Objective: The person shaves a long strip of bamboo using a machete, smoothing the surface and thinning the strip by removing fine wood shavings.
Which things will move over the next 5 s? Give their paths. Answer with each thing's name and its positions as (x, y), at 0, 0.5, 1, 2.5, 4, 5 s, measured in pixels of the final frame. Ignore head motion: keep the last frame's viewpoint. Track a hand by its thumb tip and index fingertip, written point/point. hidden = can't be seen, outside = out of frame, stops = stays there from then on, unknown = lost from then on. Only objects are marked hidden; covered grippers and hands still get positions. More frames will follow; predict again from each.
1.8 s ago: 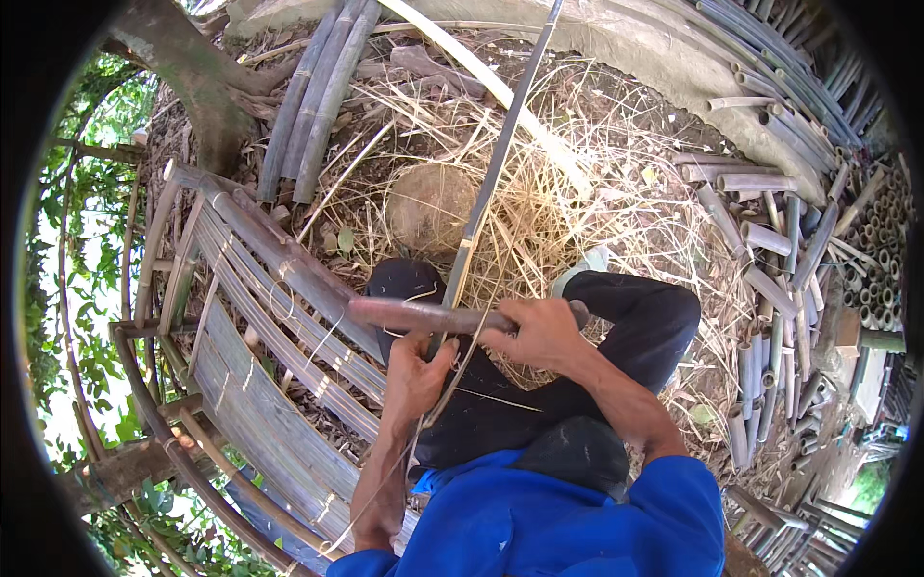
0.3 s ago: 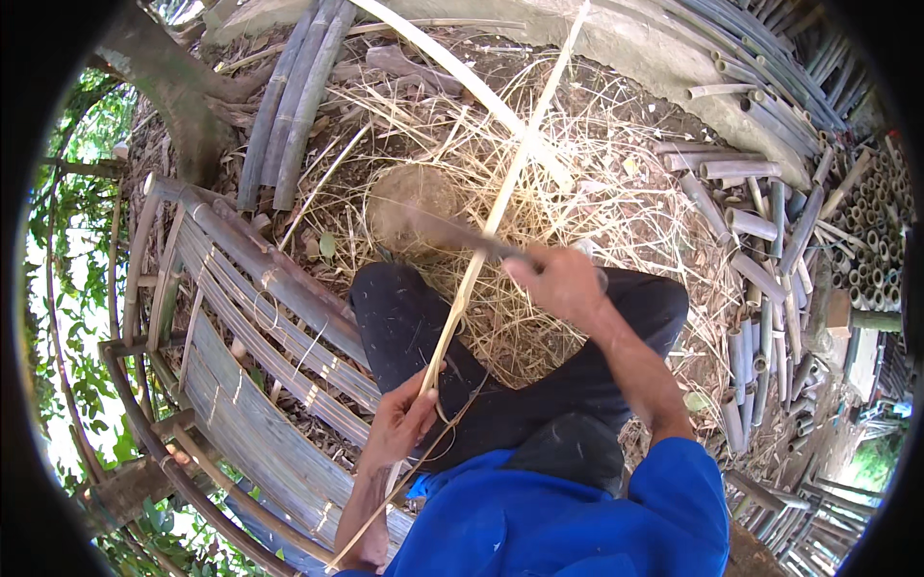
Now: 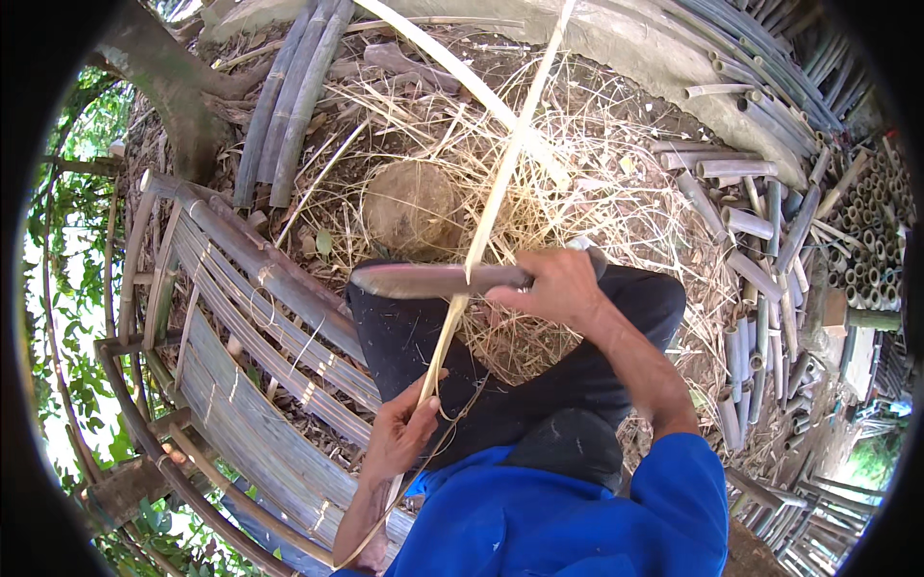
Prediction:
machete: (469, 278) (538, 167) (484, 245) (432, 292) (429, 282) (346, 335)
long bamboo strip: (465, 288) (464, 275) (448, 274) (244, 382) (332, 359) (332, 366)
left hand: (434, 402)/(441, 376) (419, 432)/(431, 414) (408, 416)/(417, 394) (172, 499)/(173, 421) (239, 576)/(243, 497) (237, 570)/(254, 502)
right hand: (496, 290)/(526, 274) (557, 202)/(575, 213) (508, 258)/(541, 247) (471, 324)/(467, 305) (435, 300)/(446, 290) (422, 343)/(425, 328)

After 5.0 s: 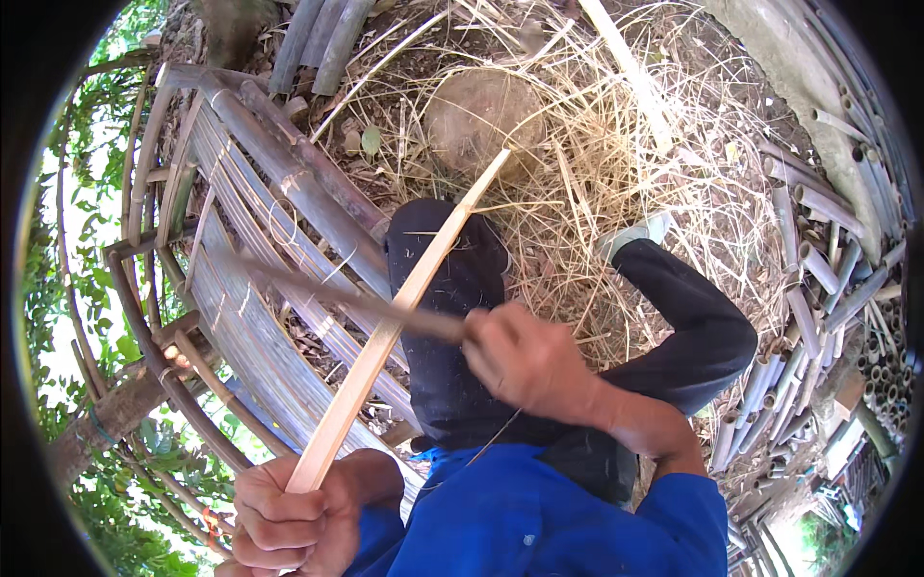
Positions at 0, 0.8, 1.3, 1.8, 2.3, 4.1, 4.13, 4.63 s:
machete: (383, 309) (474, 223) (530, 170) (436, 273) (457, 241) (427, 243) (426, 238) (481, 200)
long bamboo strip: (361, 375) (384, 358) (402, 335) (360, 351) (362, 353) (380, 348) (379, 349) (381, 331)
left hand: outside outside/(294, 569) outside outside/(264, 565) outside/(265, 566) outside/(294, 571) outside/(294, 574) outside/(286, 563)
right hand: (478, 338)/(487, 321) (504, 282)/(511, 273) (546, 209)/(555, 205) (480, 301)/(494, 298) (493, 269)/(503, 265) (500, 261)/(511, 254) (497, 264)/(507, 257) (512, 224)/(522, 218)

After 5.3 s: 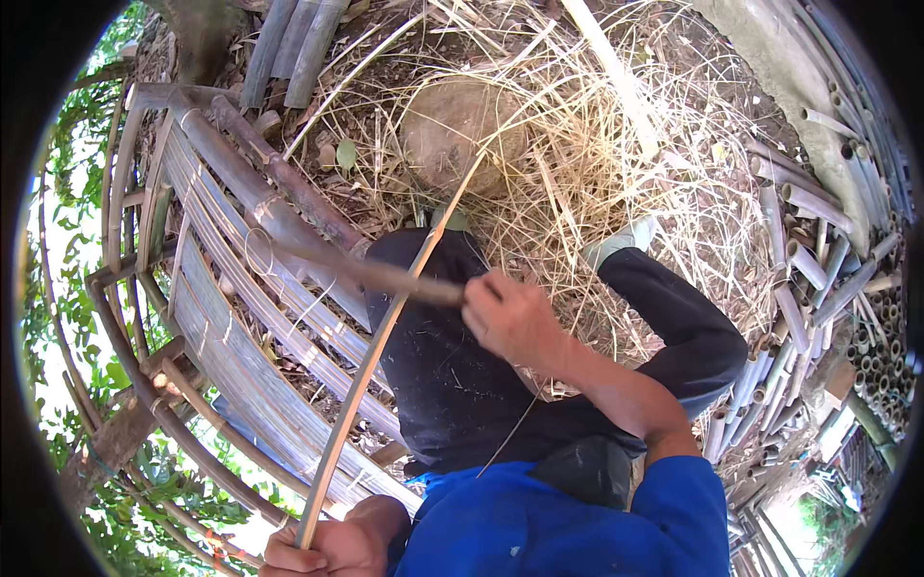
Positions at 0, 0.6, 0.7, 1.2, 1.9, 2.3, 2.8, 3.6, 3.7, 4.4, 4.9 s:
machete: (397, 281) (594, 176) (612, 155) (818, 164) (624, 207) (639, 272) (545, 226) (337, 521) (362, 478) (508, 288) (523, 253)
long bamboo strip: (364, 375) (232, 342) (154, 315) (257, 308) (305, 412) (234, 449) (268, 498) outside outside outside (443, 573)
right hand: (464, 305)/(475, 300) (580, 201)/(590, 204) (597, 190)/(607, 196) (810, 240)/(734, 121) (598, 229)/(579, 231) (603, 295)/(612, 284) (545, 321)/(565, 266) (506, 513)/(523, 504) (505, 491)/(521, 481) (560, 368)/(570, 351) (563, 316)/(578, 296)

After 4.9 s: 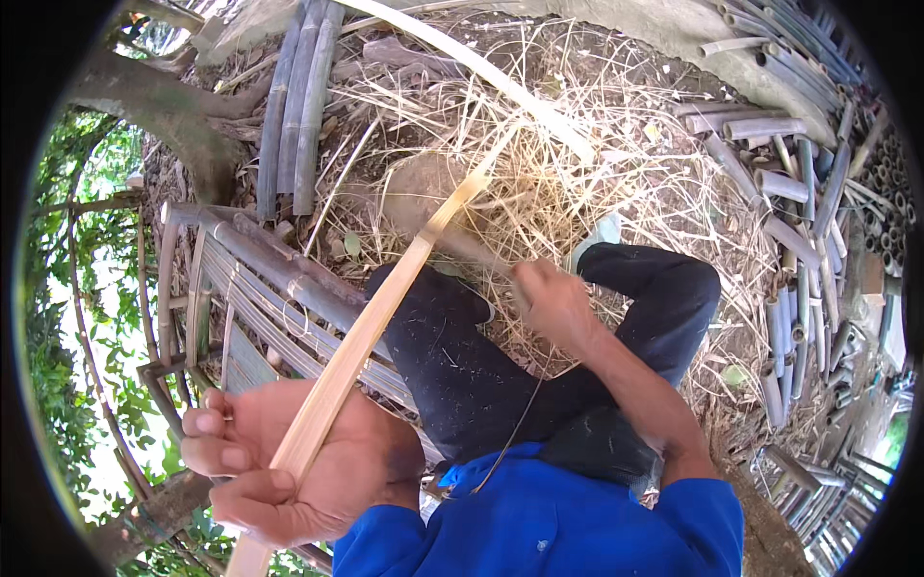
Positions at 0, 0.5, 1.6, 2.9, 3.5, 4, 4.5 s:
machete: (469, 250) (341, 355) (478, 263) (503, 197) (463, 184) (458, 171) (443, 172)
long bamboo strip: (358, 346) (386, 331) (373, 341) (310, 344) (279, 463) (345, 418) (346, 413)
left hand: (218, 517)/(279, 492) outside/(325, 508) outside/(305, 513) (216, 492)/(239, 419) (217, 562)/(222, 544) (340, 432)/(339, 436) (352, 409)/(336, 386)
right hand: (519, 288)/(524, 268) (471, 360)/(468, 336) (502, 292)/(510, 279) (507, 246)/(519, 240) (439, 228)/(451, 221) (431, 226)/(447, 208) (449, 244)/(456, 226)

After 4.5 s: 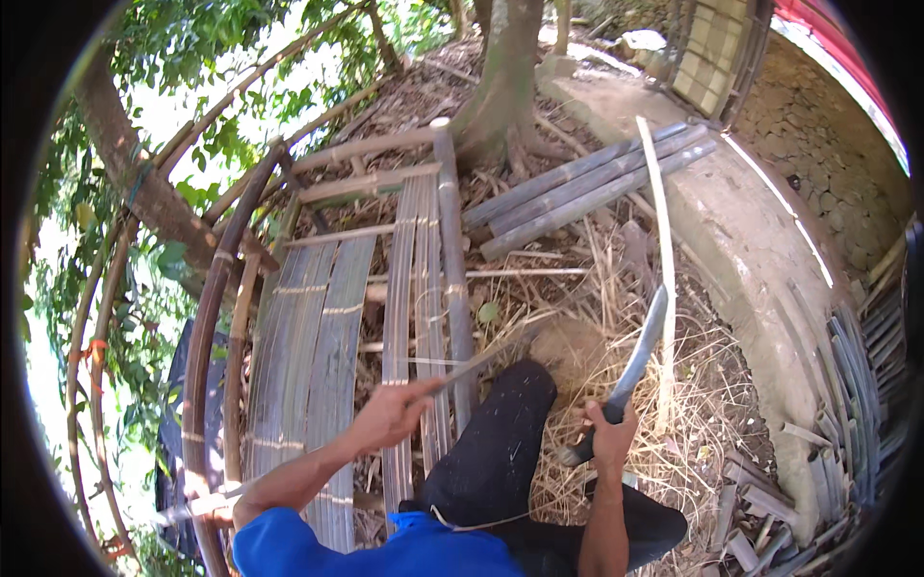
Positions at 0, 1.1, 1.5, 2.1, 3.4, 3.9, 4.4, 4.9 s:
machete: (635, 368) (621, 402) (616, 396) (615, 402) (608, 430) (606, 410) (657, 403) (707, 420)
long bamboo strip: (404, 397) (384, 350) (389, 354) (384, 369) (372, 374) (372, 374) hidden hidden
long bamboo strip: hidden hidden hidden hidden (344, 420) (340, 388) (413, 434) (451, 252)
left hand: (429, 404)/(439, 381) (382, 350)/(376, 342) (392, 350)/(386, 343) (383, 336)/(377, 327) (350, 442)/(337, 426) (343, 401)/(342, 389) (466, 439)/(478, 411) (517, 269)/(496, 257)
right hand: (594, 401)/(605, 397) (588, 430)/(599, 429) (584, 429)/(594, 428) (586, 430)/(595, 430) (581, 449)/(590, 449) (579, 436)/(589, 436) (630, 403)/(630, 400) (670, 418)/(682, 420)

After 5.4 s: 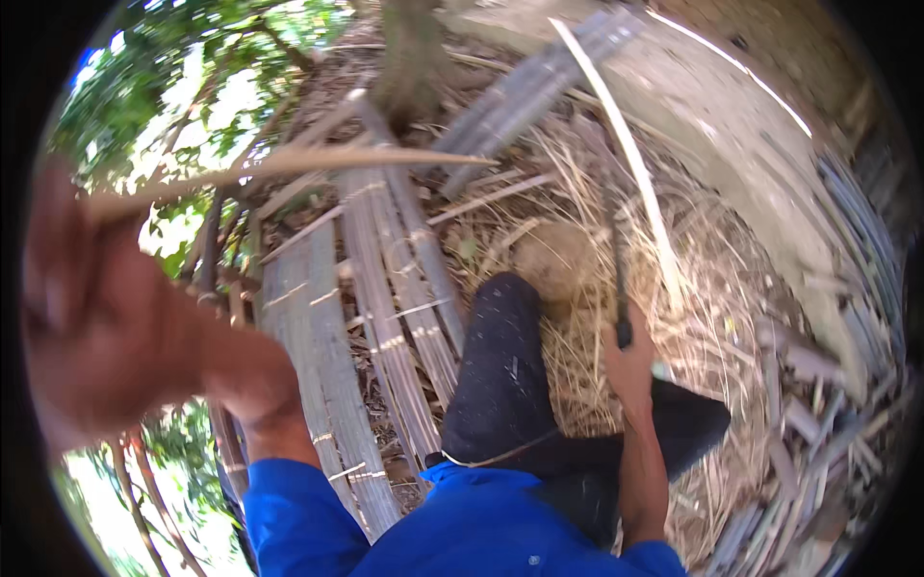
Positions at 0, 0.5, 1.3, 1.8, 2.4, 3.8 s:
machete: (621, 281) (552, 325) (471, 295) (525, 305) (459, 317) (573, 314)
long bamboo strip: (351, 261) (359, 326) (411, 312) (430, 309) (424, 327) (449, 323)
right hand: (607, 327)/(623, 302) (556, 367)/(564, 339) (506, 348)/(517, 336) (533, 335)/(543, 328) (508, 368)/(512, 350) (576, 332)/(578, 326)

